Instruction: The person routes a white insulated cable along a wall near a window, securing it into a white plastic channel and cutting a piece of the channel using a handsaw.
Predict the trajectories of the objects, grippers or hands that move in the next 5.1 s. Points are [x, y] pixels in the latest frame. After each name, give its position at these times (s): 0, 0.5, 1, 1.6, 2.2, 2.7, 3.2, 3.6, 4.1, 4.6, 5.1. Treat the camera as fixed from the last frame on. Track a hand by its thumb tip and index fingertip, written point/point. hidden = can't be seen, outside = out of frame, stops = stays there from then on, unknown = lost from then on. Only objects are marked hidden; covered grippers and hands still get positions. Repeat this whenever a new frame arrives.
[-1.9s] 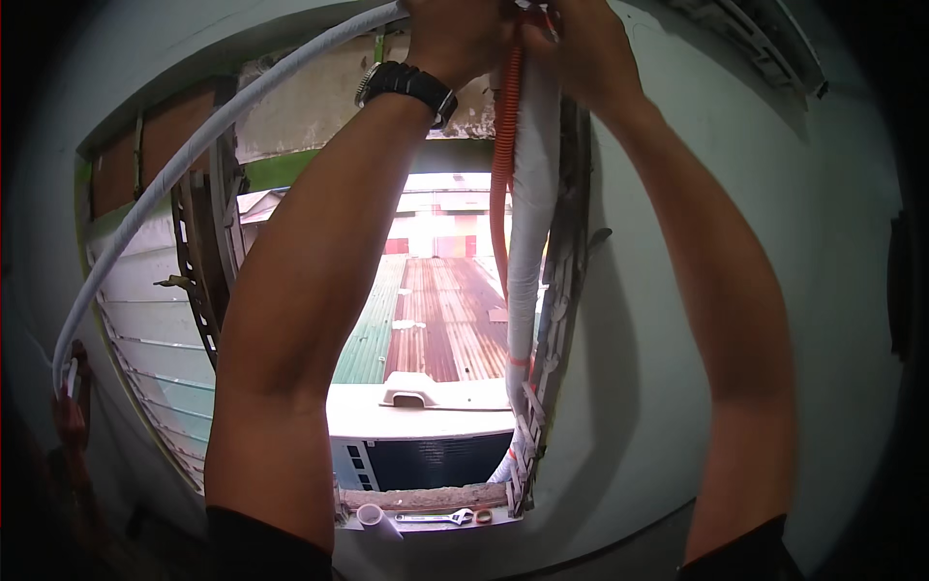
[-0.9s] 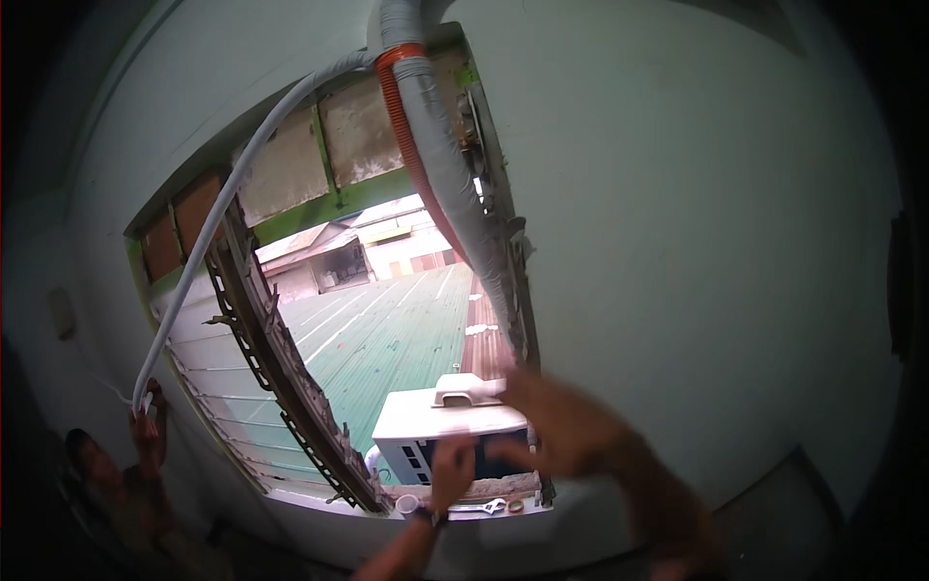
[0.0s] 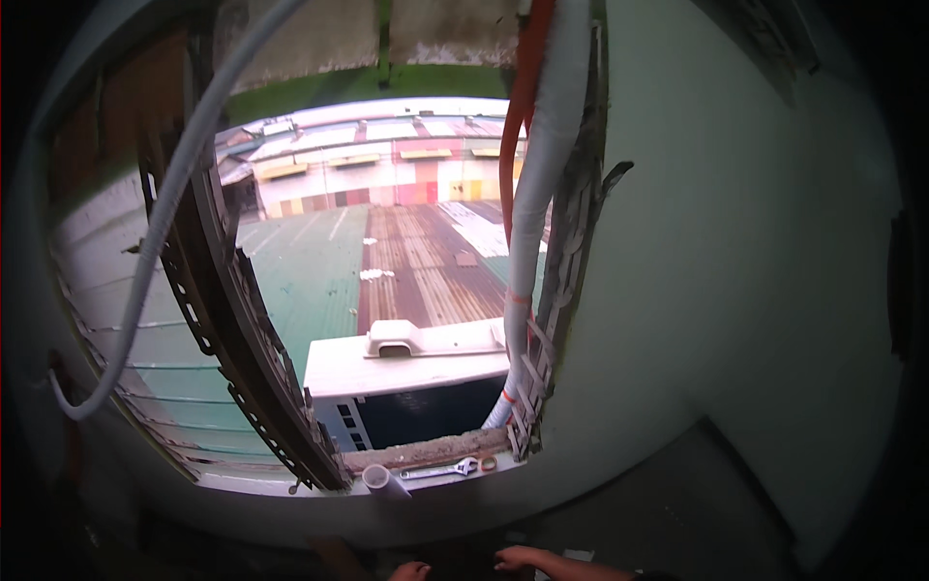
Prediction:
white tape roll: [383, 482] [383, 482] [379, 482] outside hidden hidden hidden hidden hidden hidden hidden
left hand: [433, 566]/[429, 564] outside [399, 485]/[384, 479] outside unknown
right hand: [492, 569]/[494, 561] outside outside [556, 568]/[563, 569] [489, 556]/[492, 553] [558, 549]/[562, 546] [378, 558]/[380, 551] [163, 492]/[144, 462] [74, 408]/[63, 395] [98, 374]/[85, 368] [102, 371]/[93, 361]

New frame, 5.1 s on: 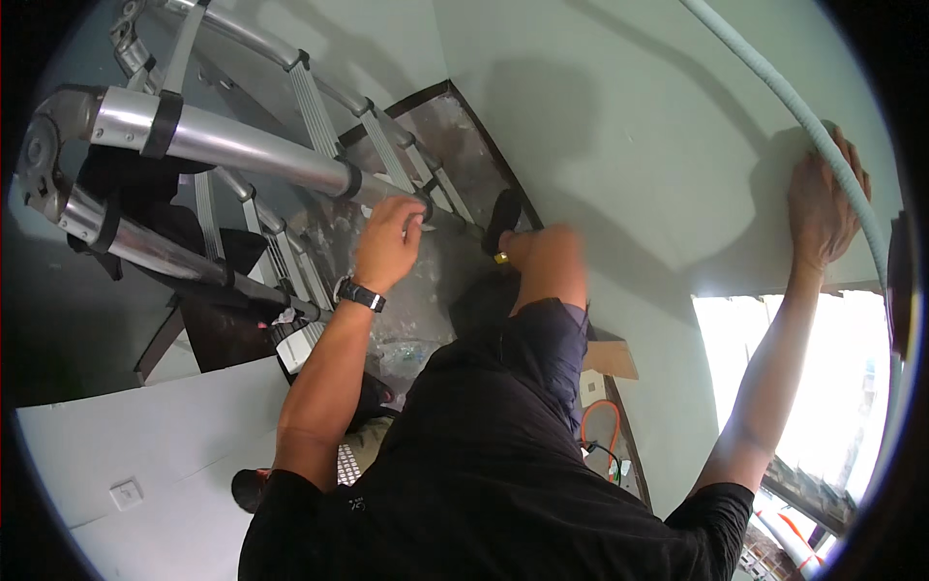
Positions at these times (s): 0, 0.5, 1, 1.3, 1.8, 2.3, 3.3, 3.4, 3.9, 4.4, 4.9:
white wrapped cable conduit: [813, 128] [813, 128] [813, 128] [813, 128] [813, 128] outside outside outside outside outside outside
left hand: [418, 218]/[419, 208] [476, 161]/[469, 158] [399, 168]/[382, 159] [439, 136]/[425, 135] [450, 70]/[446, 83] unknown
right hand: [817, 163]/[821, 132] [831, 166]/[845, 152] [743, 37]/[758, 24] [699, 8]/outside outside outside outside outside outside outside outside

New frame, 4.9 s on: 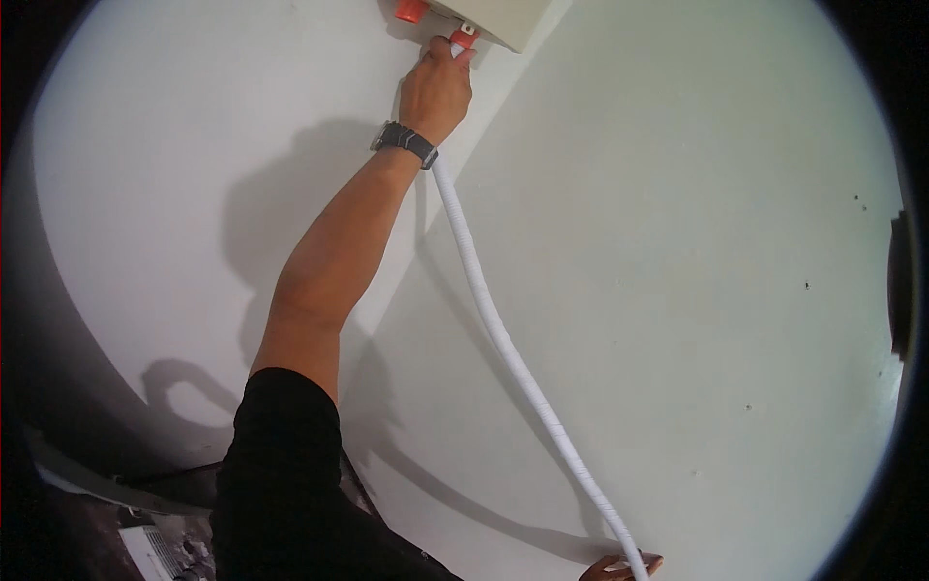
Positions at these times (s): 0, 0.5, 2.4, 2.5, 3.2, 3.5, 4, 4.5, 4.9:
white wrapped cable conduit: [512, 360] [497, 376] [479, 400] [487, 402] [556, 405] [550, 495] [702, 519] [758, 500] [764, 504]
left hand: [474, 56]/[447, 54] [454, 47]/[460, 65] [453, 41]/[475, 59] [451, 40]/[471, 58] [473, 39]/[497, 63] [423, 166]/[442, 156] [663, 564]/[693, 557] [749, 460]/[760, 453] [736, 474]/[746, 465]
right hand: [619, 548]/[651, 557] [613, 552]/[648, 558] [611, 555]/[634, 549] [613, 555]/[635, 548] [628, 559]/[646, 556] [610, 570]/[639, 559] outside unknown

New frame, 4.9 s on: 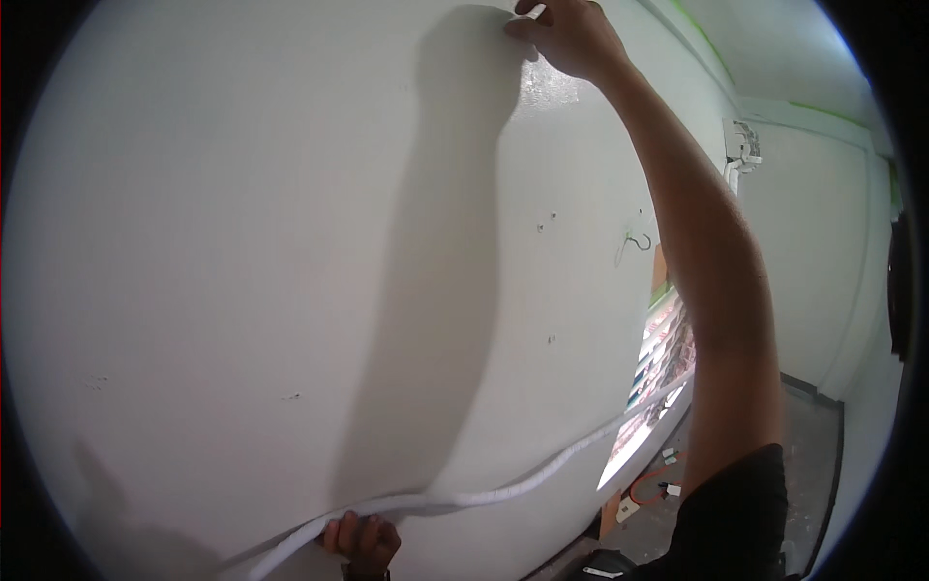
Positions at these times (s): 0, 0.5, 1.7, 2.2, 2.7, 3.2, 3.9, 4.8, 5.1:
white wrapped cable conduit: [428, 501] [405, 478] [493, 17] [562, 39] [570, 42] [551, 35] [513, 24] [494, 27] [485, 31]
left hand: [376, 522]/[367, 521] [354, 485]/[342, 468] [477, 60]/[497, 20] [468, 15]/[465, 16] [456, 16]/[462, 9] [475, 26]/[474, 23] [466, 37]/[495, 17] [474, 50]/[469, 40] [466, 44]/[462, 38]
right hand: [518, 27]/[526, 22] [548, 62]/[558, 59] [511, 26]/[526, 23] [482, 18]/[502, 9] [487, 20]/[501, 19] [485, 33]/[496, 26] [511, 47]/[508, 36] [509, 48]/[505, 31] [504, 47]/[503, 29]

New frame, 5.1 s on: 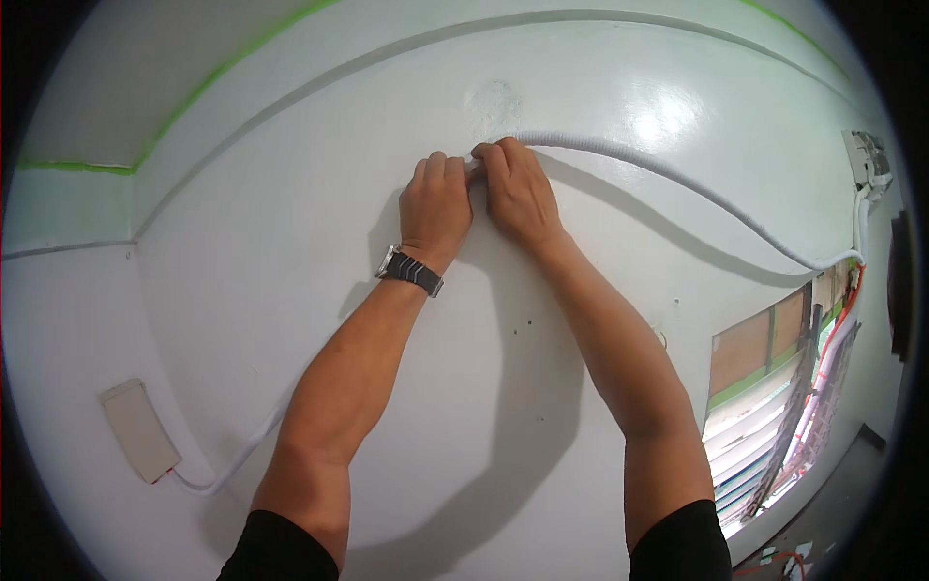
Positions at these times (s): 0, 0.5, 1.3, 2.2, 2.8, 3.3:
white wrapped cable conduit: [472, 160] [483, 151] [424, 207] [272, 310] [289, 340] [321, 322]
left hand: [464, 174]/[460, 170] [469, 192]/[470, 151] [321, 325]/[313, 293] [242, 369]/[223, 345] [240, 400]/[223, 380] [218, 409]/[210, 399]
right hand: [488, 171]/[481, 155] [486, 148]/[491, 143] [486, 158]/[482, 146] [442, 275]/[418, 237] [335, 314]/[317, 287] [317, 360]/[291, 325]

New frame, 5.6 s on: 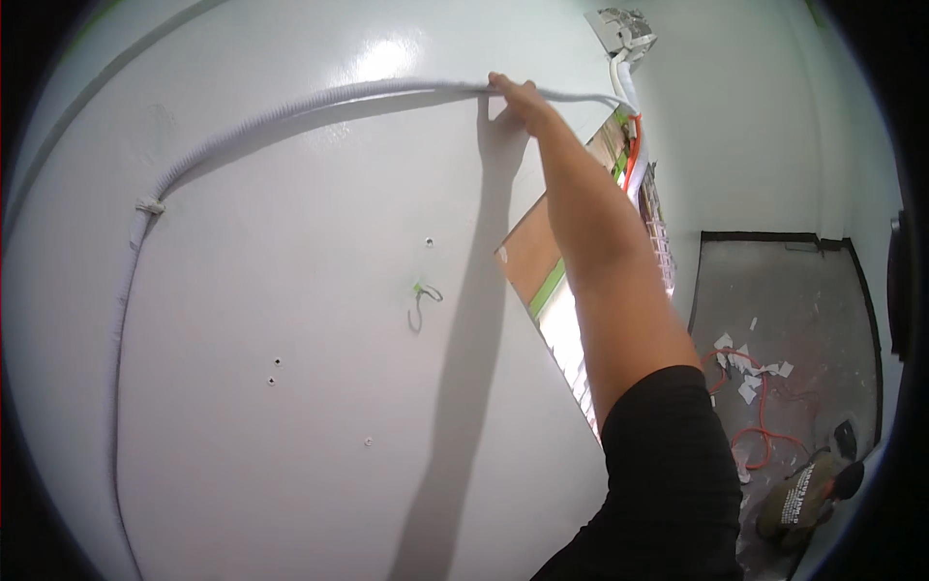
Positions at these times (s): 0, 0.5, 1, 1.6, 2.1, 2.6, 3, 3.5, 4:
white wrapped cable conduit: [196, 157] [121, 272] [150, 407] [128, 500] [126, 508] [117, 514] [123, 523] [124, 517] [130, 554]
right hand: [488, 73]/[523, 88] [521, 98]/[533, 110] [609, 428]/[603, 429] [607, 572]/[611, 574] outside outside outside outside outside

